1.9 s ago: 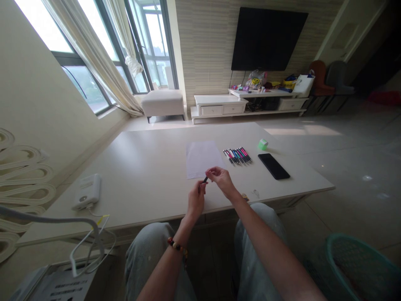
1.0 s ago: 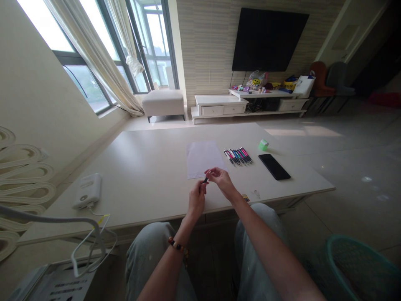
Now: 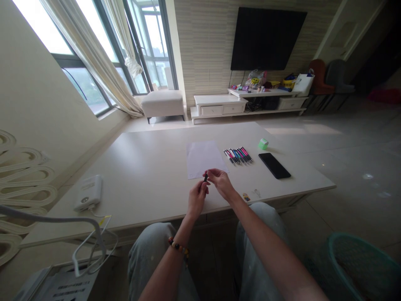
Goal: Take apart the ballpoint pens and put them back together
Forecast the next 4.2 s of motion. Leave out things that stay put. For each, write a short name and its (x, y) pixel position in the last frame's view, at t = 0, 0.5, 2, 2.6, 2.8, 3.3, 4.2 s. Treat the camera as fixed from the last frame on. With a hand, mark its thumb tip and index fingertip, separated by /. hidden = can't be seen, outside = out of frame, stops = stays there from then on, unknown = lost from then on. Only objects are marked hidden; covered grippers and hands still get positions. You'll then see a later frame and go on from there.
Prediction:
white ballpoint pen with black grip: (205, 180) (196, 181) (238, 171) (221, 160) (221, 159) (221, 162) (224, 154)
left hand: (206, 183)/(209, 186) (196, 178)/(198, 179) (223, 195)/(225, 194) (217, 187)/(215, 177) stops
right hand: (208, 173)/(207, 173) (206, 175)/(205, 171) (249, 157)/(247, 164) (218, 155)/(218, 160) (213, 157)/(211, 162) (215, 164)/(214, 168) (220, 156)/(221, 148)

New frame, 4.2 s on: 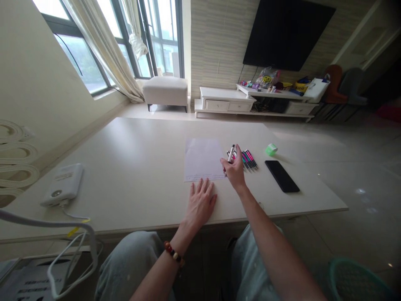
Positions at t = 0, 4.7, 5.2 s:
bunch of colored ballpoint pens: (245, 159) (235, 154) (218, 167)
left hand: (215, 196)/(214, 184) (244, 283)/(247, 288) (208, 183)/(210, 184)
right hand: (224, 161)/(226, 151) (235, 161)/(243, 155) (214, 170)/(216, 164)

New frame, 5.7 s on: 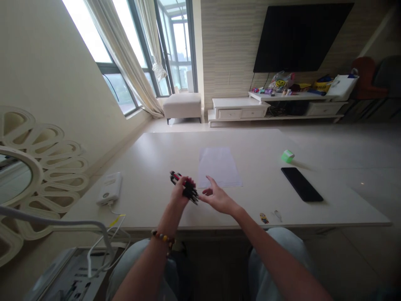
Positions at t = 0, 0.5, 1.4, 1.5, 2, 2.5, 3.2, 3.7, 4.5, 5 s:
bunch of colored ballpoint pens: (185, 187) (171, 182) (154, 175) (154, 175) (151, 178) stops
right hand: (203, 199)/(207, 177) (216, 188)/(214, 178) (216, 191)/(213, 185) (217, 193)/(214, 187) (223, 197)/(220, 194) (225, 196)/(229, 206) (227, 255)/(227, 254) (228, 265)/(224, 263) (226, 267)/(221, 256) (228, 265)/(223, 256)

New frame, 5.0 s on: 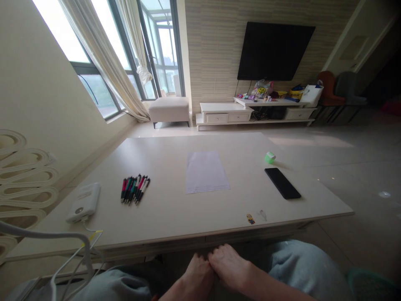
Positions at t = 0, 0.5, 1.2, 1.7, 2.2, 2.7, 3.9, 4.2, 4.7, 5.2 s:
white ballpoint pen barrel with black clicker: hidden hidden hidden (158, 182) (195, 192) (197, 196) (196, 195) (196, 194) (202, 203) (205, 208)
black pen grip and tip section: hidden hidden hidden (161, 192) (200, 194) (202, 196) (201, 193) (202, 191) (206, 186) (225, 169)
left hand: (213, 281)/(217, 271) (208, 259)/(209, 264) (147, 190)/(142, 192) (159, 182)/(158, 187) (194, 195)/(196, 184) (195, 197)/(197, 203) (196, 195)/(197, 198) (198, 195)/(199, 201) (206, 189)/(210, 197) (209, 194)/(211, 203)
right hand: (218, 273)/(213, 265) (218, 250)/(217, 250) (208, 210)/(209, 195) (203, 186)/(202, 191) (201, 192)/(202, 203) (201, 198)/(202, 204) (204, 190)/(205, 192) (204, 187)/(206, 187) (205, 184)/(207, 181) (223, 169)/(223, 166)

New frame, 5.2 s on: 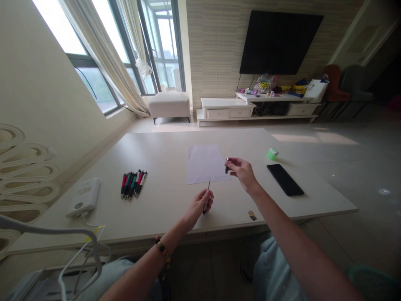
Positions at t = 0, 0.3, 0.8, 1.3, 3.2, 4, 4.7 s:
white ballpoint pen barrel with black clicker: (206, 204) (205, 205) (206, 207) (206, 206) (202, 192) (200, 189) (198, 185)
black pen grip and tip section: (227, 166) (227, 186) stops
thin pen ink refill: (208, 189) (207, 188) (210, 191) (209, 190) (208, 191) (207, 188) (206, 167)
small pen spring: hidden hidden (218, 175) (217, 184) stops
right hand: (225, 165)/(225, 162) (225, 185)/(225, 179) (217, 174)/(216, 177) (218, 177)/(219, 182) (206, 294)/(206, 291) (208, 193)/(211, 193) (204, 170)/(205, 172)

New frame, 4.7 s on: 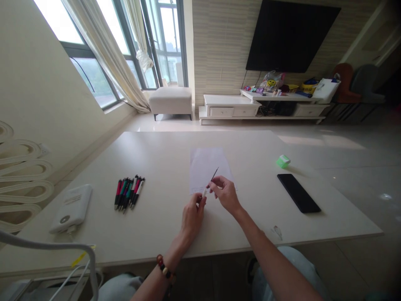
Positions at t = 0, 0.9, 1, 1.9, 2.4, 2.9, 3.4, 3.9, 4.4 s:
white ballpoint pen barrel with black clicker: (202, 197) (195, 202) (194, 202) (195, 201) (198, 203) stops
black pen grip and tip section: (234, 203) (234, 203) (234, 203) hidden hidden hidden hidden (235, 204) (216, 182)
thin pen ink refill: (212, 178) (200, 193) (199, 193) (201, 191) (204, 193) stops
small pen spring: (223, 197) (223, 197) (223, 197) (213, 199) (211, 185) (208, 186) (205, 190) hidden hidden
right hand: (211, 183)/(211, 184) (209, 190)/(209, 191) (216, 186)/(218, 189) (214, 200)/(214, 201) (214, 180)/(214, 180) (211, 183)/(212, 182) (206, 189)/(207, 188) (231, 193)/(235, 197) (223, 177)/(221, 178)

